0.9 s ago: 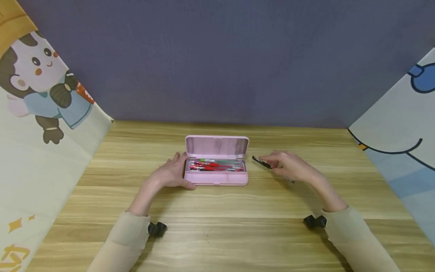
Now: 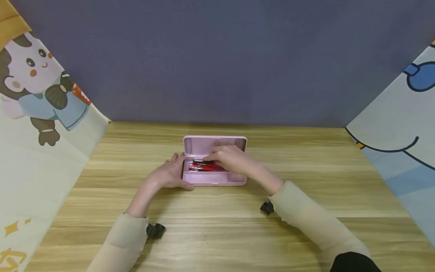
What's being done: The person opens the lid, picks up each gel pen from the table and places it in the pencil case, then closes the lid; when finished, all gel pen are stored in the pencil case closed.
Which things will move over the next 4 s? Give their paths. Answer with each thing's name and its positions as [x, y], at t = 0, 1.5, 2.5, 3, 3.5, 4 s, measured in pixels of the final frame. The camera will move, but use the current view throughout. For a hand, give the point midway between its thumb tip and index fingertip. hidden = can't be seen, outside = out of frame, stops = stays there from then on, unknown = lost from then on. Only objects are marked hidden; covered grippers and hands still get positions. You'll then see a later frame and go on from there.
pink pencil case: [215, 162] [215, 162] [215, 162] [218, 158] [216, 167] [214, 172]
right hand: [210, 161] [210, 159] [245, 122] [239, 137] [235, 160] [231, 175]

